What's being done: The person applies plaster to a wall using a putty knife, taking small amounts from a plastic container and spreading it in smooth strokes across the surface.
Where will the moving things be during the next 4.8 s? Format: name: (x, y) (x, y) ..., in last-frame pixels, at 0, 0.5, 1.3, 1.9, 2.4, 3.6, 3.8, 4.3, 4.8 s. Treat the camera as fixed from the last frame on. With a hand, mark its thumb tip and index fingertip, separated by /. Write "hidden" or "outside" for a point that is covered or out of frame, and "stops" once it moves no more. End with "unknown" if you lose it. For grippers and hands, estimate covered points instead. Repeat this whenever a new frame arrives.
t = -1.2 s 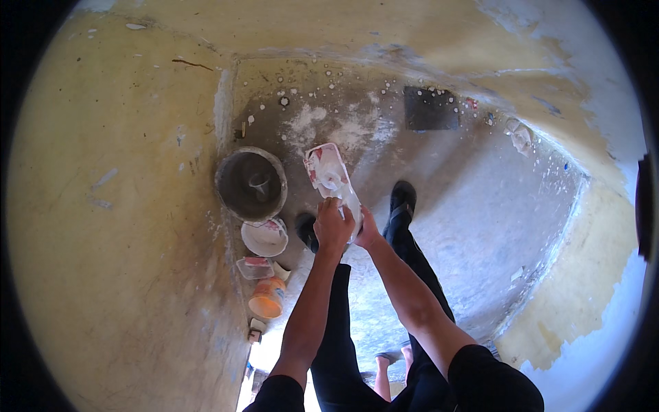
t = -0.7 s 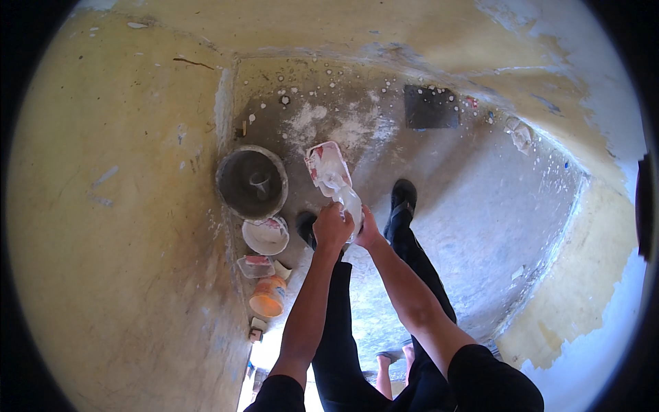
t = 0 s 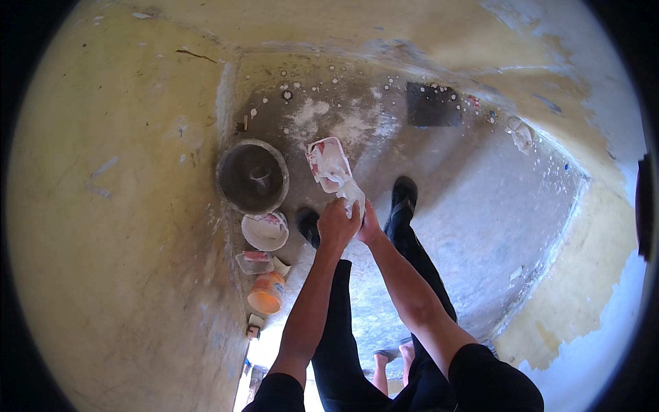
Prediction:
clear plastic bag of white powder: (350, 194) (346, 192) (344, 190) (339, 187) (357, 205) (355, 130) stops
left hand: (355, 204)/(346, 206) (352, 205)/(345, 208) (357, 201)/(350, 209) (357, 220)/(350, 232) (385, 239)/(375, 248) (377, 176)/(369, 166) (335, 183)/(330, 177) (266, 177)/(268, 183) (257, 174)/(255, 176)
right hand: (363, 196)/(346, 193) (357, 198)/(341, 196) (356, 198)/(343, 196) (360, 199)/(344, 200) (372, 191)/(352, 195) (391, 164)/(386, 165) (360, 179)/(359, 178) (352, 167)/(359, 161) (351, 167)/(359, 164)

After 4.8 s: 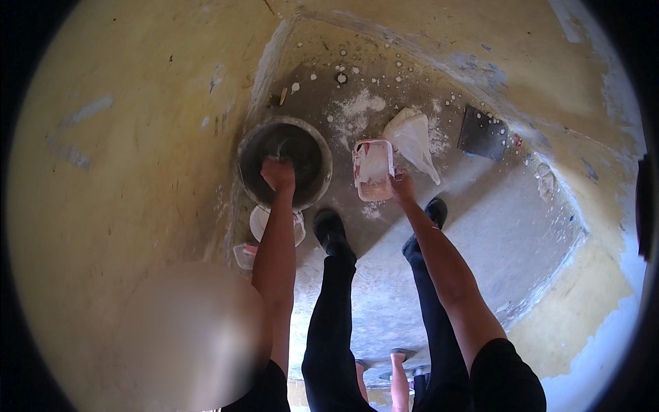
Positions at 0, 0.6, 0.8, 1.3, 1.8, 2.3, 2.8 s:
pink rectangular plastic container: (374, 170) (372, 170) (366, 171) (364, 175) (368, 177) (419, 218) (484, 256)
clear plastic scoop cup: (281, 152) (279, 141) (275, 145) (293, 156) (301, 177) (342, 245) (468, 349)
left hand: (281, 159)/(277, 161) (287, 152)/(280, 144) (285, 153)/(274, 145) (285, 167)/(286, 161) (291, 190)/(290, 186) (324, 261)/(321, 257) (393, 348)/(379, 335)
right hand: (386, 174)/(393, 172) (383, 174)/(389, 167) (376, 176)/(382, 162) (371, 183)/(372, 176) (375, 190)/(381, 174) (414, 228)/(412, 199) (436, 255)/(419, 194)

